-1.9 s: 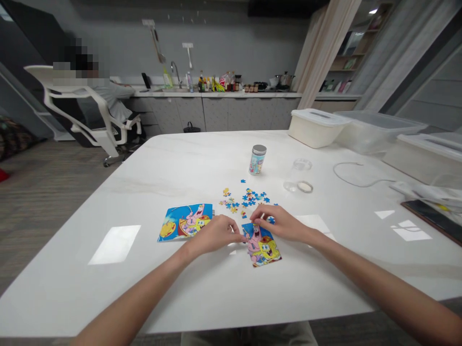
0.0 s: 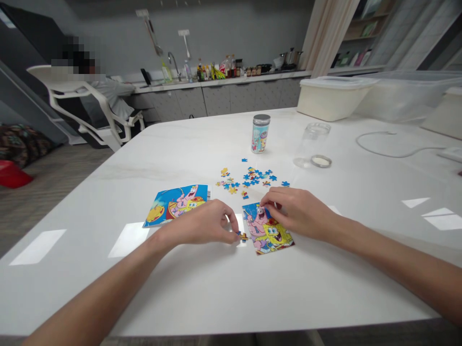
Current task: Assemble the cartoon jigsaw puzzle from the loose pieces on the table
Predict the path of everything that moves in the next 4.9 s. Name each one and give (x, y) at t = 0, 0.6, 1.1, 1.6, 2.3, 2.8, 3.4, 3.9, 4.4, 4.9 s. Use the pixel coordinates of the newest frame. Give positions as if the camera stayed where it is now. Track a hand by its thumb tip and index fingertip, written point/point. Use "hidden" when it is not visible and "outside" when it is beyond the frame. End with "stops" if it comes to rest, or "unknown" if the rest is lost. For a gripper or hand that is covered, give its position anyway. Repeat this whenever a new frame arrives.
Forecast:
orange and blue puzzle piece: (243, 236) (242, 236) (250, 221) (268, 182) (288, 177) hidden hidden hidden hidden hidden
left hand: (238, 239)/(235, 236) (237, 232)/(235, 234) (245, 221)/(241, 225) (244, 218)/(232, 226) (239, 222)/(232, 228) (237, 229)/(230, 235) (238, 235)/(236, 234) (239, 235)/(236, 236) stops
right hand: (270, 206)/(264, 210) (269, 209)/(265, 213) (259, 218)/(259, 218) (274, 186)/(268, 189) (295, 174)/(291, 178) (252, 177)/(246, 175) (253, 178)/(247, 178) (254, 178)/(248, 177) (255, 178)/(250, 178) (258, 177)/(252, 178)

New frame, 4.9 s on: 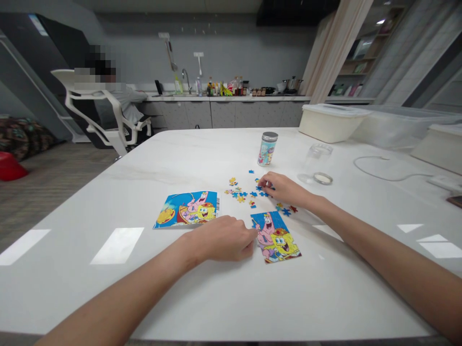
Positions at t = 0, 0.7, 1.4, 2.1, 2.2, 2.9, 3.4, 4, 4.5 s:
dark red puzzle piece: (294, 209) (294, 209) (294, 209) (294, 207) (294, 208) (295, 207) (296, 207) (265, 208) (259, 211)
left hand: (247, 242)/(241, 245) (246, 236)/(239, 242) (249, 236)/(239, 243) (247, 236)/(239, 242) (246, 236)/(239, 243) (247, 237)/(239, 242) (249, 237)/(241, 243) (260, 216)/(255, 216) (256, 211)/(253, 217)
right hand: (265, 188)/(259, 188) (286, 174)/(275, 173) (281, 184)/(274, 184) (297, 213)/(294, 208) (297, 212)/(294, 207) (300, 213)/(293, 206) (300, 214)/(297, 209) (266, 207)/(263, 206) (265, 212)/(266, 212)

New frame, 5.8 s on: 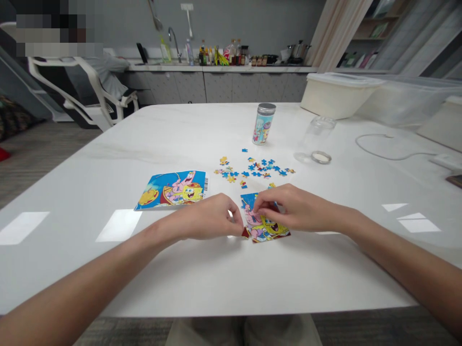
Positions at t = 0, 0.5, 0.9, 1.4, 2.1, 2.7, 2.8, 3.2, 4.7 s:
dark red puzzle piece: (245, 233) (246, 239) stops
left hand: (241, 233)/(239, 237) (240, 240)/(236, 243) (239, 240)/(237, 243) (253, 242)/(245, 237) (250, 242)/(247, 236) (245, 238)/(245, 238) (246, 237)/(245, 239) (251, 241)/(246, 239) (254, 238)/(244, 234)
right hand: (263, 213)/(260, 220) (272, 237)/(277, 239) (272, 238)/(277, 239) (273, 239)/(277, 240) (272, 238)/(276, 240) (272, 238)/(278, 239) (272, 238)/(278, 240) (272, 238)/(278, 239) (266, 240)/(274, 244)

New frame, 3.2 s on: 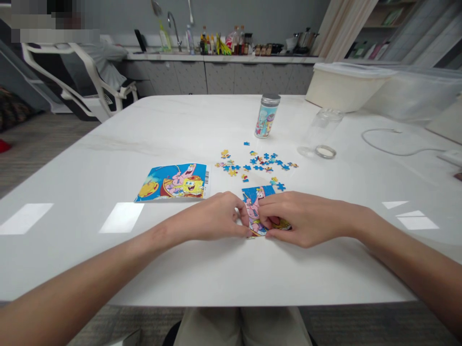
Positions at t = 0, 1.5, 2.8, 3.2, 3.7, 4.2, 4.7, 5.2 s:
yellow and blue puzzle piece: (274, 180) (274, 180) (274, 180) (279, 185) (279, 183) (275, 171) (274, 168) (275, 163)
left hand: (252, 235)/(247, 232) (254, 232)/(245, 227) (253, 237)/(244, 192) (253, 230)/(243, 194) (249, 217)/(242, 195) (247, 213)/(240, 194) (246, 210)/(239, 194) (246, 208)/(238, 192)
right hand: (273, 232)/(279, 233) (267, 233)/(274, 238) (282, 188)/(275, 182) (280, 189)/(283, 184) (284, 184)/(280, 184) (273, 175)/(276, 178) (273, 173)/(282, 172) (275, 167)/(271, 161)

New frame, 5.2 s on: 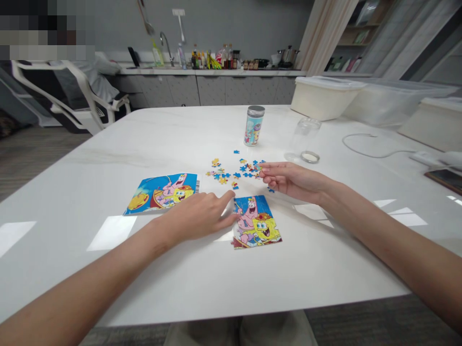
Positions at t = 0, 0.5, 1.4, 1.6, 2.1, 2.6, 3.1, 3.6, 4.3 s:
yellow and blue puzzle piece: (260, 171) (259, 176) (259, 175) (259, 173) (261, 177) (262, 179) (258, 176) stops
right hand: (262, 174)/(258, 169) (262, 175)/(258, 170) (262, 180)/(260, 171) (262, 172)/(263, 169) (260, 178)/(260, 171) (267, 183)/(260, 170) (262, 182)/(262, 173) (260, 188)/(260, 180) (263, 187)/(262, 172)

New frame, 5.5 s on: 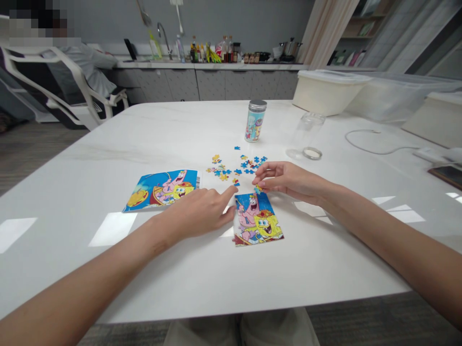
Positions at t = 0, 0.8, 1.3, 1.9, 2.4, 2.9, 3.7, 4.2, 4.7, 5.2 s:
yellow and blue puzzle piece: (257, 189) (249, 198) (232, 191) (219, 181) (222, 177) (222, 177) (221, 178) (224, 182) stops
blue puzzle piece: (273, 186) (273, 186) (273, 186) (273, 186) (274, 183) (272, 183) (272, 184) (282, 183) stops
left hand: (233, 207)/(232, 193) (243, 210)/(237, 197) (228, 199)/(224, 187) (212, 191)/(211, 191) (214, 191)/(215, 184) (214, 192)/(214, 187) (214, 193)/(212, 196) (212, 194)/(215, 196) (214, 194)/(214, 199) (215, 193)/(214, 195)
right hand: (258, 184)/(258, 177) (252, 190)/(253, 188) (259, 180)/(256, 178) (287, 167)/(281, 168) (277, 189)/(276, 185) (275, 188)/(273, 184) (274, 187)/(269, 183) (291, 176)/(283, 173) (290, 171)/(282, 168) (285, 171)/(281, 169)

